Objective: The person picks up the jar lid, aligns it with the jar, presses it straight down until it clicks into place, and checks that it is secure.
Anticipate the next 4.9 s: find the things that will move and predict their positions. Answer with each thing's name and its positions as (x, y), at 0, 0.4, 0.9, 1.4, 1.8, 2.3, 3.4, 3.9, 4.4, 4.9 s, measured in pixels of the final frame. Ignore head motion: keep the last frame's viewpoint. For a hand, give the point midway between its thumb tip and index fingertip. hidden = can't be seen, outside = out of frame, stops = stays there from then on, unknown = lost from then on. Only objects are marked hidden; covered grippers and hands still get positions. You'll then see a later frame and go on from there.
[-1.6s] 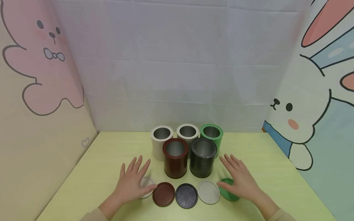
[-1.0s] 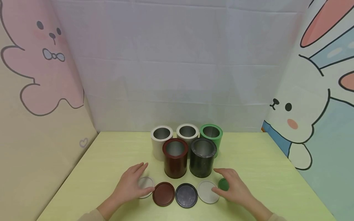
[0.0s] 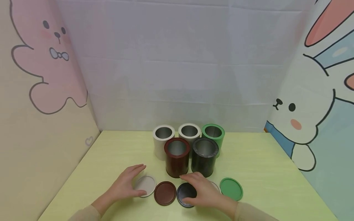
dark red round lid: (165, 193) (165, 193) (165, 193) (165, 193) (165, 193) (165, 193) (165, 191) (166, 187) (169, 182) (171, 175)
left hand: (145, 179) (143, 180) (144, 183) (153, 189) (157, 191) (160, 194) (160, 192) (160, 188) (162, 183) (164, 175)
right hand: (180, 188) (167, 191) (158, 190) (163, 192) (166, 193) (167, 193) (167, 191) (169, 186) (171, 182) (174, 173)

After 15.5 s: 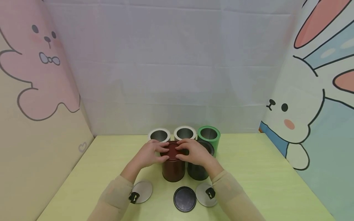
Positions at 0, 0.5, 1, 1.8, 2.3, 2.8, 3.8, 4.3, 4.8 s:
left hand: (167, 154) (168, 153) (167, 157) (166, 171) (173, 187) (180, 197) (181, 200) stops
right hand: (176, 153) (176, 153) (180, 158) (193, 179) (194, 190) (193, 197) (189, 200) stops

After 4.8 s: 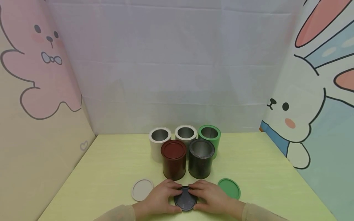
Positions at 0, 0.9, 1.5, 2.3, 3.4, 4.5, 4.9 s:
black round lid: (186, 198) (190, 193) (194, 184) (198, 168) (203, 149) stops
left hand: (182, 200) (185, 196) (189, 186) (192, 170) (197, 150) stops
right hand: (189, 199) (195, 195) (199, 184) (203, 169) (207, 149) stops

